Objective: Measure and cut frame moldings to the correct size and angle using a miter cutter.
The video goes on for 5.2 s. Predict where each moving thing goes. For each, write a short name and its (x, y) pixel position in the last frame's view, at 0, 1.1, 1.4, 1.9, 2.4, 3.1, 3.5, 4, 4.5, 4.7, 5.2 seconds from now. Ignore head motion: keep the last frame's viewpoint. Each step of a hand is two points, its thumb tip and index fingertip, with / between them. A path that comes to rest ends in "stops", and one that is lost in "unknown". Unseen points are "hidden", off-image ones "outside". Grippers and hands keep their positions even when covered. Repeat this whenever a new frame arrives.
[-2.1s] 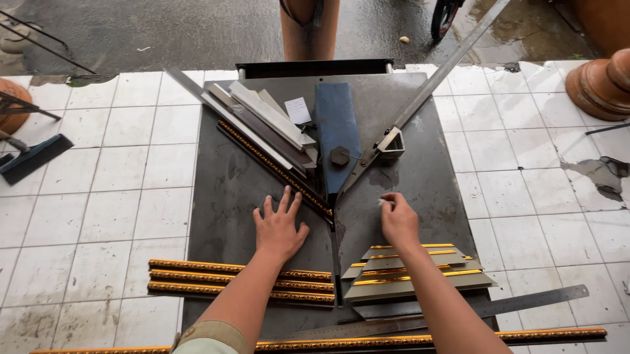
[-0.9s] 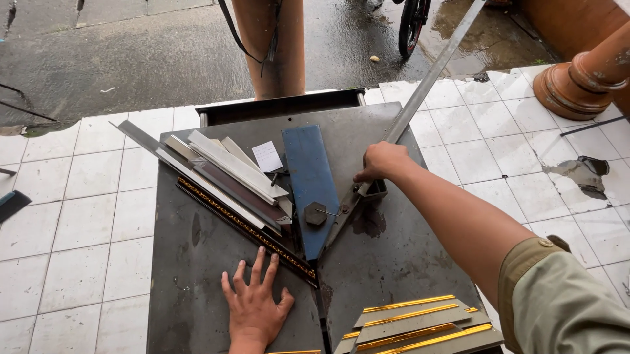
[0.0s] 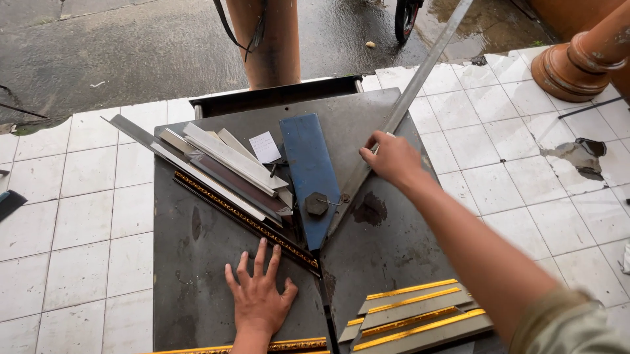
black and gold ornate molding strip: (246, 222) (437, 342) (459, 318) (434, 313) outside outside outside outside outside outside outside
small white molding offcut: hidden (524, 281) (514, 247) hidden hidden hidden hidden hidden hidden hidden hidden
left hand: (289, 282)/(278, 247) (464, 338)/(449, 335) (471, 317)/(458, 335) (432, 302)/(444, 304) (345, 342)/(349, 343) outside outside outside outside outside outside
right hand: (360, 150)/(370, 153) (553, 270)/(524, 265) (520, 235)/(516, 232) (491, 202)/(493, 204) outside outside/(405, 350) outside outside outside outside outside

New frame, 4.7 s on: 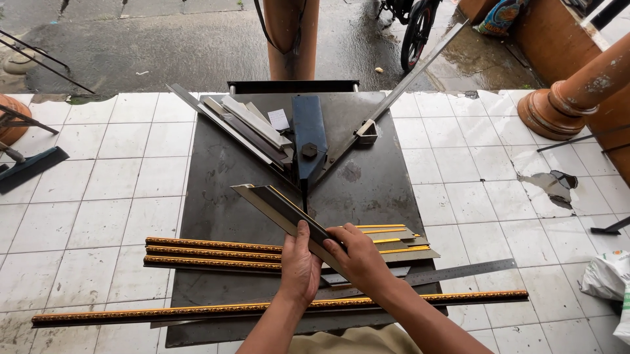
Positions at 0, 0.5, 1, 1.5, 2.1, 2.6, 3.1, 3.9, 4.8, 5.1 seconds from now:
black and gold ornate molding strip: (315, 251) (304, 285) (297, 291) (290, 291) (295, 269) (311, 238) (306, 236) (312, 240) (314, 248) (314, 249)
dark mitered molding piece with gold edge: (306, 225) (297, 265) (291, 272) (283, 272) (289, 251) (300, 212) (301, 221) (306, 222) (320, 236) (322, 237)
black pen: hidden hidden hidden (345, 291) (360, 234) (362, 243) (364, 247) (369, 247) (286, 180) (286, 186)
left hand: (301, 223)/(308, 222) (276, 248)/(284, 247) (269, 255)/(273, 256) (259, 257)/(262, 259) (267, 237)/(269, 237) (292, 210)/(298, 201) (261, 202)/(272, 190) (271, 206)/(274, 187) (291, 204)/(305, 199) (288, 204)/(300, 189)
right hand: (326, 241)/(323, 235) (370, 272)/(367, 271) (368, 273)/(364, 273) (341, 279)/(339, 286) (358, 238)/(350, 236) (331, 241)/(334, 248) (335, 250)/(336, 255) (344, 250)/(339, 254) (263, 190)/(247, 180) (259, 190)/(245, 171)

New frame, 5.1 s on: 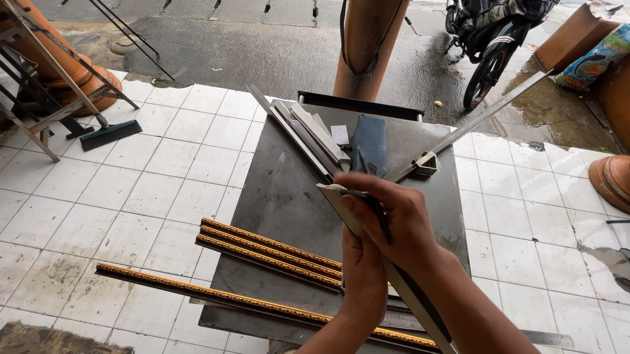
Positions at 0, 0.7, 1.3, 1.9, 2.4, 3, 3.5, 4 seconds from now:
black and gold ornate molding strip: (388, 269) (374, 258) (367, 259) (348, 252) (303, 230) (285, 232) (281, 228) (280, 226)
dark mitered molding piece with gold edge: (398, 260) (383, 247) (374, 245) (340, 226) (288, 205) (274, 207) stops
black pen: (375, 202) (414, 228) (406, 230) (392, 241) (435, 233) (414, 236) (398, 234) (397, 230)
left hand: (367, 219)/(377, 207) (345, 208)/(352, 201) (329, 206)/(339, 194) (286, 190)/(289, 181) (223, 179)/(232, 175) (210, 179)/(221, 173) (210, 175)/(221, 176) (209, 173)/(220, 173)
right hand: (348, 200)/(340, 179) (380, 232)/(377, 224) (373, 233)/(367, 222) (361, 249)/(356, 232) (429, 219)/(403, 205) (386, 241)/(390, 251) (376, 243)/(376, 253) (375, 238)/(377, 247)

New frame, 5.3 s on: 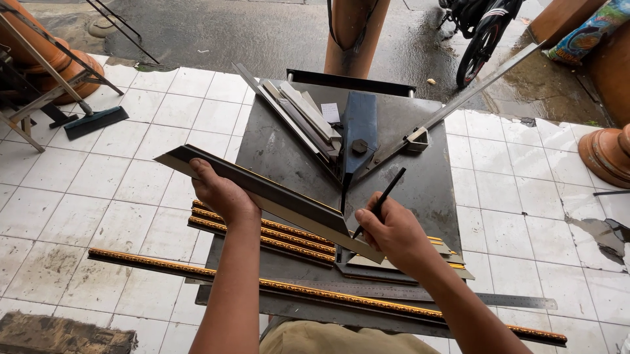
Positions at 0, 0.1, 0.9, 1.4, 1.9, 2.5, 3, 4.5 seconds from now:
black and gold ornate molding strip: (271, 207) (275, 211) (290, 244) (309, 256) (347, 231) (385, 201) (371, 190) (375, 184)
dark mitered molding piece with gold edge: (261, 189) (263, 191) (363, 269) (367, 286) stops
black pen: (380, 203) (386, 198) (400, 280) (408, 278) hidden hidden hidden hidden
left hand: (196, 160)/(206, 162) (198, 163)/(210, 163) (228, 209)/(247, 216) (252, 207)/(269, 219) (305, 164)/(319, 177) (337, 227)/(338, 220) (333, 229)/(329, 221) (319, 173)/(329, 154)
right hand: (361, 212)/(362, 223) (368, 202)/(365, 213) (392, 280)/(391, 276) (409, 285)/(411, 279) (356, 231)/(343, 234) (391, 192)/(387, 197) (381, 176)/(395, 178) (399, 138)/(403, 125)

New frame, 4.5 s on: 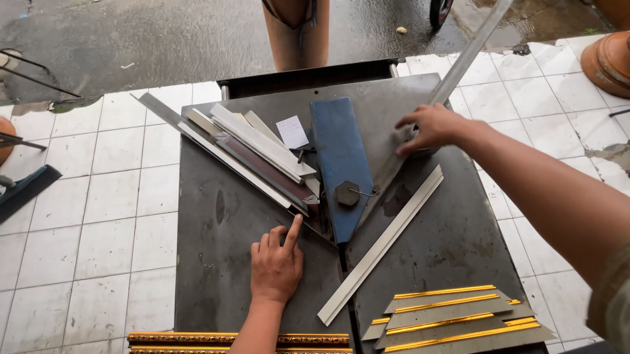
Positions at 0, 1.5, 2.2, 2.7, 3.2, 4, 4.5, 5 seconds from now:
black and gold ornate molding strip: (381, 245) (379, 232) (375, 213) (378, 207) (374, 211) (382, 207) (384, 216) (388, 225)
metal sliding stop block: (421, 141) (439, 142) stops
left hand: (293, 245)/(299, 217) (344, 314)/(333, 311) (302, 278)/(286, 248) stops
right hand: (397, 156)/(395, 129) (381, 238)/(376, 229) (367, 234)/(382, 204) (369, 227)/(389, 201) (364, 232)/(385, 205) (365, 235)/(384, 208) (370, 258)/(357, 241) (371, 258)/(362, 258)

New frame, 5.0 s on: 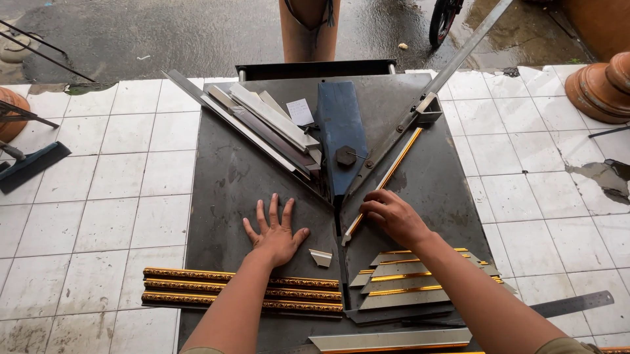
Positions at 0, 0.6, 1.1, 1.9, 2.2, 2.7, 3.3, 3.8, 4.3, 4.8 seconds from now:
black and gold ornate molding strip: (382, 185) (378, 181) (377, 177) (376, 171) (373, 147) (375, 165) (379, 184) (375, 174) stops
left hand: (307, 228)/(291, 201) (307, 228)/(291, 201) (307, 229)/(291, 201) (306, 223)/(291, 197) (302, 197)/(288, 174) (304, 218)/(289, 192) (304, 220)/(288, 194) stops
right hand: (366, 210)/(359, 210) (370, 204)/(368, 186) (365, 195)/(381, 171) (362, 190)/(381, 168) (357, 167)/(376, 147) (361, 187)/(378, 165) (368, 210)/(358, 207) (364, 201)/(357, 186) (361, 190)/(379, 166) (359, 191)/(379, 167)

